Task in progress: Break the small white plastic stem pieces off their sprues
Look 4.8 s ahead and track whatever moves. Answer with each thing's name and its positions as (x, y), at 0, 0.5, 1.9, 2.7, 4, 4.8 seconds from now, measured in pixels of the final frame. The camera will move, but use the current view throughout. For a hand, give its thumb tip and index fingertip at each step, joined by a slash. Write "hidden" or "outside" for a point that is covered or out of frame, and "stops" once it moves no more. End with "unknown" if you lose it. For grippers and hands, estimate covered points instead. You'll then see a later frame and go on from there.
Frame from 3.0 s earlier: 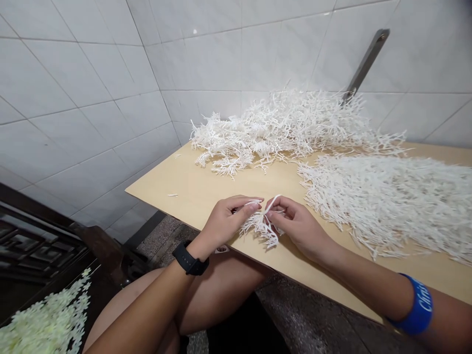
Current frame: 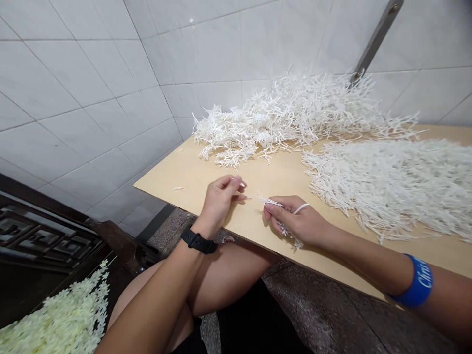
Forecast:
white branched plastic sprue: (284, 218) (283, 217) (283, 224) (280, 210) (281, 199) (273, 205)
left hand: (249, 181)/(249, 192) (269, 197)/(272, 202) (244, 176)/(243, 188) (264, 193)/(259, 201) (262, 191)/(262, 195) (270, 198)/(273, 175)
right hand: (263, 205)/(268, 222) (262, 202)/(267, 219) (263, 208)/(265, 226) (261, 202)/(266, 206) (283, 180)/(268, 176) (267, 199)/(269, 207)

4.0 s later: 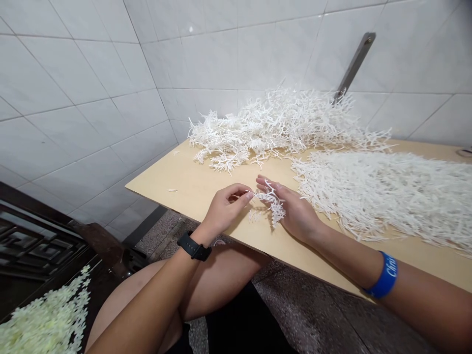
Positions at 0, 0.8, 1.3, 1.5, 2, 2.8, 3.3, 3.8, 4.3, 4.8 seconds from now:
white branched plastic sprue: (271, 202) (263, 207) (270, 227) (273, 216) (283, 200) (263, 220) (261, 215) (265, 210) (262, 214) (265, 211)
left hand: (253, 194)/(253, 197) (260, 200)/(264, 179) (238, 182)/(251, 190) (251, 192)/(258, 187) (261, 198)/(261, 187) (255, 193)/(266, 198) (249, 186)/(258, 199) (264, 200)/(268, 185) (246, 188)/(253, 204) (253, 191)/(264, 197)
right hand: (273, 184)/(260, 180) (258, 201)/(259, 209) (257, 212)/(267, 230) (265, 201)/(266, 219) (279, 186)/(274, 190) (253, 210)/(264, 229) (254, 207)/(258, 224) (256, 202)/(262, 218) (253, 206)/(265, 223) (249, 203)/(262, 221)

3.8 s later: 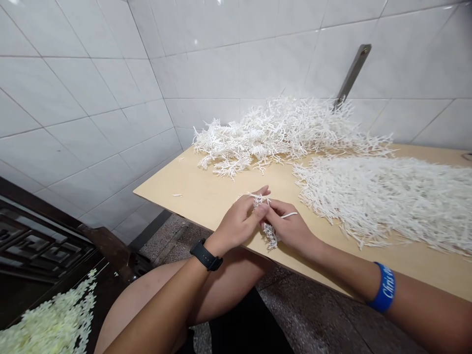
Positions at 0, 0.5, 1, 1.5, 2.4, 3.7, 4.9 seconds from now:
white branched plastic sprue: (266, 214) (263, 218) (267, 216) (271, 226) (271, 213) (268, 220) (267, 207)
left hand: (265, 205)/(270, 191) (248, 194)/(255, 209) (255, 196)/(266, 202) (244, 190)/(250, 199) (275, 219)/(272, 189) (263, 201)/(266, 208) (262, 202)/(273, 183)
right hand: (258, 207)/(264, 223) (255, 211)/(267, 227) (251, 208)/(264, 226) (254, 217)/(265, 236) (262, 202)/(269, 221) (258, 208)/(262, 226) (261, 205)/(260, 210)

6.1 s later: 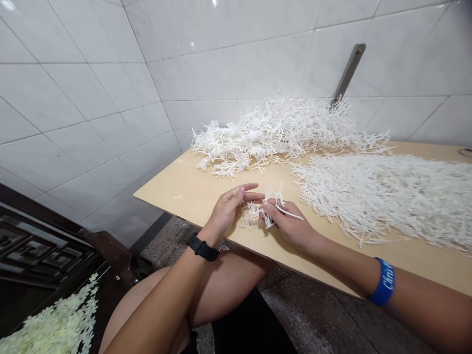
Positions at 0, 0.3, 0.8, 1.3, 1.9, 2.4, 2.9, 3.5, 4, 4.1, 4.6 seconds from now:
white branched plastic sprue: (272, 206) (276, 201) (271, 204) (280, 204) (274, 204) (278, 204) (281, 199) (277, 201) stops
left hand: (246, 189)/(256, 188) (247, 186)/(255, 184) (252, 190)/(255, 205) (244, 185)/(245, 194) (264, 200)/(269, 194) (250, 196)/(257, 196) (254, 195)/(259, 198) (263, 205)/(262, 204) (268, 210)/(270, 206) (265, 208)/(268, 206) (270, 210)/(265, 206)
right hand: (263, 204)/(265, 220) (265, 200)/(267, 212) (262, 207)/(269, 221) (264, 203)/(274, 219) (264, 203)/(265, 221) (265, 205)/(260, 218) (271, 195)/(271, 194) (272, 194)/(269, 204) (271, 194)/(270, 203) (271, 194)/(269, 204) (267, 202)/(269, 203)

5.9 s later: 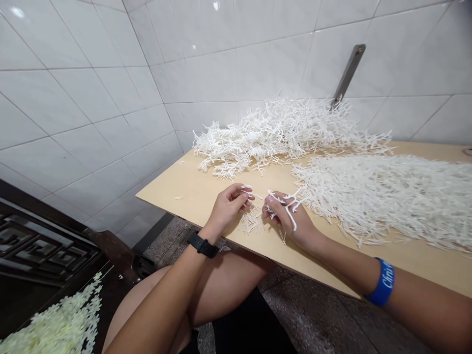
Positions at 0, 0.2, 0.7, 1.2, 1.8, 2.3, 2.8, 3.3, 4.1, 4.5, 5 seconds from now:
white branched plastic sprue: (283, 206) (283, 206) (285, 205) (283, 203) (285, 202) (279, 201) (277, 203) (277, 205) (287, 201) (283, 200) (293, 231)
left hand: (253, 195)/(251, 193) (256, 198)/(252, 196) (256, 196)/(256, 197) (266, 205)/(263, 207) (272, 217)/(274, 206) (266, 213)/(274, 211) (263, 207)/(260, 200) (262, 203)/(257, 217) (251, 194)/(252, 196) (254, 195)/(257, 207) (246, 192)/(249, 194)
right hand: (266, 196)/(270, 215) (265, 195)/(267, 208) (268, 196)/(260, 200) (272, 193)/(260, 196) (274, 191)/(256, 189) (272, 192)/(254, 197) (264, 200)/(273, 214) (265, 199)/(270, 221) (273, 194)/(271, 216) (271, 200)/(267, 220) (262, 228)/(267, 243)

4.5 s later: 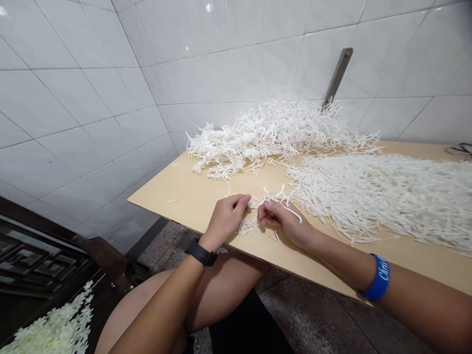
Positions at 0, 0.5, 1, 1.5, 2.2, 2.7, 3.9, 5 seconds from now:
white branched plastic sprue: (277, 202) (286, 233) hidden hidden hidden hidden hidden hidden
small heap of white plastic stem pieces: (249, 223) (249, 223) (238, 221) (291, 178) hidden hidden hidden hidden
left hand: (249, 197)/(251, 209) (240, 194)/(244, 196) (207, 188)/(215, 185) (202, 192)/(210, 187) (190, 195)/(194, 188) (194, 196)/(195, 188) (156, 196)/(157, 189) (142, 205)/(153, 196)
right hand: (265, 201)/(262, 221) (256, 231)/(261, 245) (238, 224)/(232, 199) (286, 197)/(281, 183) (272, 204)/(263, 191) (263, 237)/(246, 217) (289, 222)/(277, 202) (293, 217)/(293, 217)

